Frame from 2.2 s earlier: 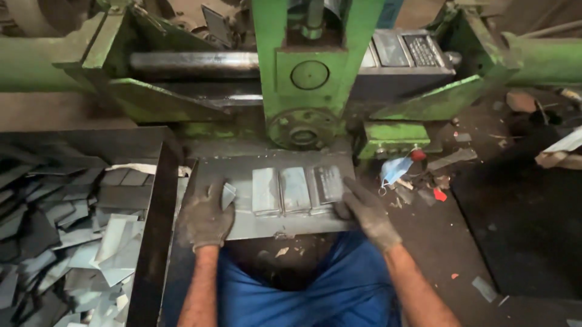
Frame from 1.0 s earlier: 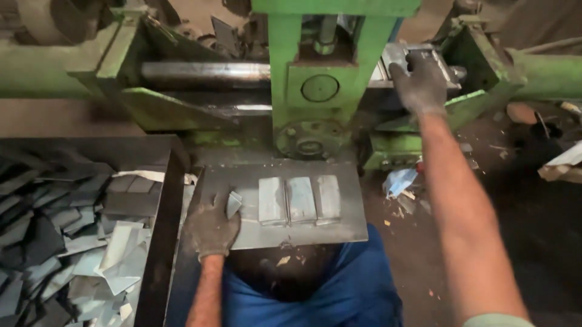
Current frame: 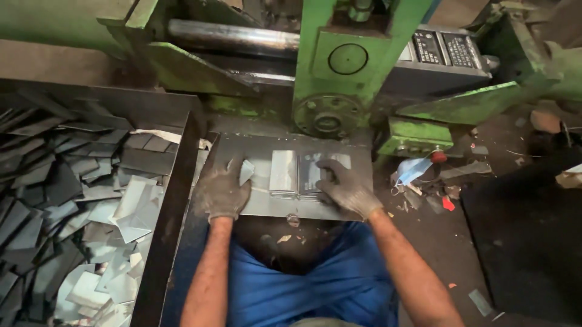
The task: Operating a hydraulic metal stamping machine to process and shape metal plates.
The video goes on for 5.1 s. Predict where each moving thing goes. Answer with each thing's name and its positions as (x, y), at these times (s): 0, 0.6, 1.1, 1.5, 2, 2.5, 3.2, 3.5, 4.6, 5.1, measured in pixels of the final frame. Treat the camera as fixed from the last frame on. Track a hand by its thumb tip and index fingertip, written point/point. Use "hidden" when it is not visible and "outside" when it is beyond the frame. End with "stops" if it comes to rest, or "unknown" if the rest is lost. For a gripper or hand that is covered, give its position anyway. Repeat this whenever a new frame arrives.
stamped metal plate: (406, 52) (406, 52) (403, 76) (401, 94) (398, 113) (284, 172) (281, 178) (284, 173) stops
small stack of blank metal plates: (246, 171) (244, 170) (247, 169) (248, 169) (236, 168) (251, 167) (263, 172) (237, 174) (493, 63) (463, 45)
left hand: (248, 180)/(241, 154) (247, 181)/(240, 156) (247, 181)/(242, 152) (249, 182)/(242, 153) (245, 180)/(233, 150) (257, 174)/(256, 158) (265, 186)/(266, 160) (250, 181)/(245, 163) (248, 181)/(237, 161) (245, 178)/(241, 173)
right hand: (318, 183)/(321, 161) (312, 202)/(303, 146) (407, 36)/(418, 35) (403, 25)/(408, 23) (416, 118)/(412, 111) (295, 186)/(297, 159) (284, 205)/(275, 146) (295, 226)/(280, 156) (477, 95)/(480, 18) (466, 65)/(446, 14)

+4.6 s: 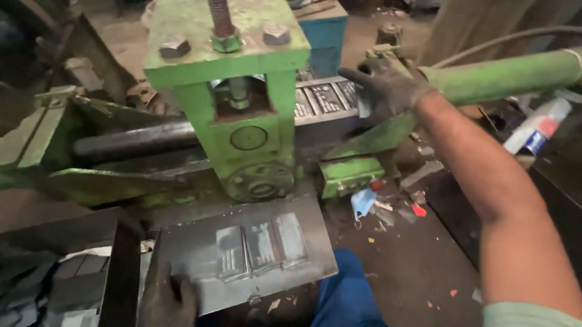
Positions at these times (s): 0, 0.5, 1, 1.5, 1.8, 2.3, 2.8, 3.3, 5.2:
small stack of blank metal plates: (366, 102) (345, 87) hidden hidden hidden hidden hidden hidden hidden
left hand: (187, 278)/(171, 259) (184, 275)/(181, 269) (185, 276)/(178, 266) (184, 272)/(179, 264) (186, 275)/(179, 268) (187, 276)/(180, 268) (185, 275)/(176, 267) (187, 278)/(181, 266) outside
right hand: (365, 130)/(340, 70) (354, 103)/(322, 66) (322, 110)/(325, 89) (305, 105)/(307, 82) (303, 94)/(307, 73) (325, 93)/(319, 78) (357, 90)/(356, 79) (357, 160)/(374, 144) unknown

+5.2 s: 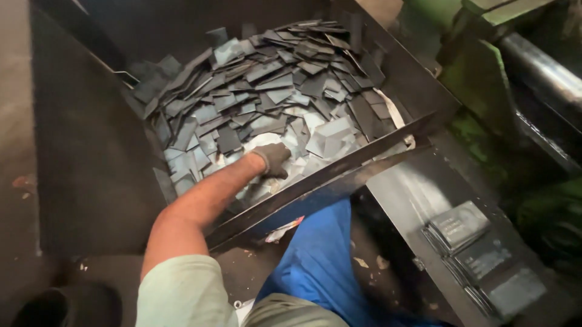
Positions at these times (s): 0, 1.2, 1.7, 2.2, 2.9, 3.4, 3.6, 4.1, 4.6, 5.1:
handful of blank metal plates: hidden (285, 115) (488, 258) (472, 267) (428, 297) (453, 290) (452, 286) (482, 326) outside outside
left hand: (285, 178)/(287, 160) (286, 93)/(287, 86) (508, 232)/(511, 211) (417, 220)/(442, 228) (416, 318)/(426, 320) (429, 303)/(461, 293) (425, 286)/(449, 271) (453, 300)/(464, 302) outside outside

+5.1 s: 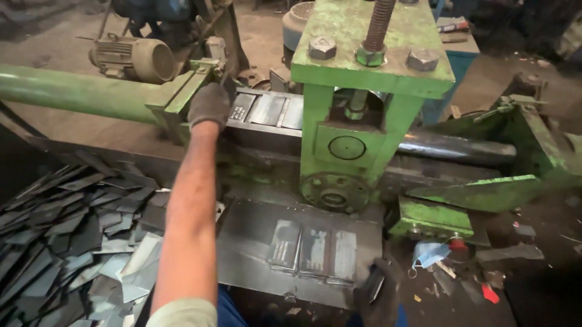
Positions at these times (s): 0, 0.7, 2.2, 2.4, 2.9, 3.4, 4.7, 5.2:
gray metal plate: (228, 91) (273, 241) (283, 243) stops
gray metal plate: (267, 110) (267, 110) (271, 114) (269, 110) (246, 93) (315, 250) stops
gray metal plate: (293, 114) (293, 114) (293, 114) (293, 114) (293, 114) (293, 114) (293, 114) (311, 170)
left hand: (223, 93)/(222, 98) (260, 240)/(264, 243) (271, 114)/(260, 104) (277, 115)/(257, 112) (237, 100)/(233, 102) (305, 249)/(303, 246) (283, 127)/(277, 120) (285, 97)/(278, 97)
right hand: (360, 285)/(379, 262) (347, 288)/(368, 261) (347, 296)/(369, 264) (347, 295)/(370, 264) (350, 297)/(373, 266) (347, 299)/(369, 268) (343, 302)/(365, 269) (345, 308)/(366, 271)

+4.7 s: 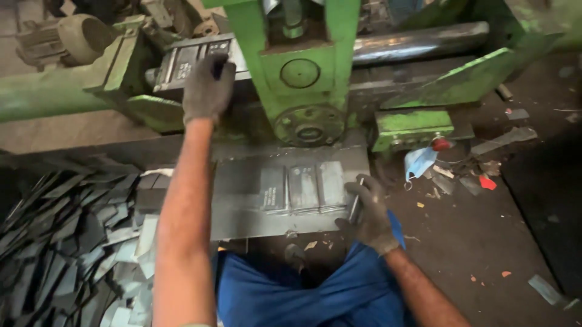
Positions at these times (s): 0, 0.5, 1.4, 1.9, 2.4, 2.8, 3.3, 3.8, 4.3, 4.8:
gray metal plate: (238, 55) (274, 106) (328, 183) (339, 185) (329, 177) stops
handful of blank metal plates: (356, 203) (359, 204) (361, 202) (362, 201) (366, 199) (295, 246) (251, 218) (171, 54) (165, 52) hidden
left hand: (233, 69)/(226, 63) (230, 38)/(224, 40) (325, 190)/(314, 182) (338, 214)/(345, 160) (342, 213)/(334, 167) (300, 227)/(318, 222) (236, 206)/(253, 196) (234, 197)/(229, 193) (231, 200)/(225, 198) (230, 200)/(227, 200)
right hand: (339, 221)/(350, 186) (341, 225)/(353, 188) (342, 218)/(358, 180) (343, 215)/(361, 180) (345, 210)/(366, 175) (289, 280)/(283, 225) (247, 257)/(223, 192) (177, 82)/(152, 17) (165, 78)/(144, 15) (216, 69)/(188, 19)

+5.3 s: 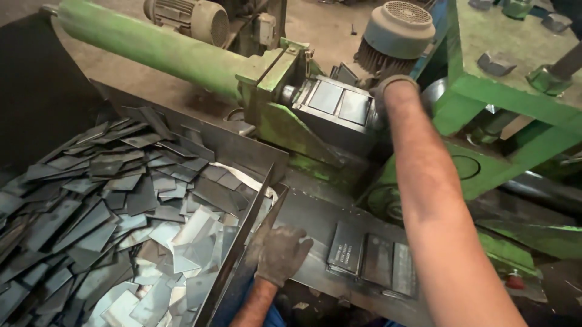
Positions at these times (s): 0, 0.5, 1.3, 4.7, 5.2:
blank metal plate: (375, 114) (381, 116) (396, 121) hidden hidden
left hand: (311, 241)/(304, 237) (310, 241)/(305, 239) (310, 238)/(305, 234) outside outside
right hand: (368, 117)/(360, 87) (360, 108)/(344, 94) (333, 220)/(338, 192) unknown

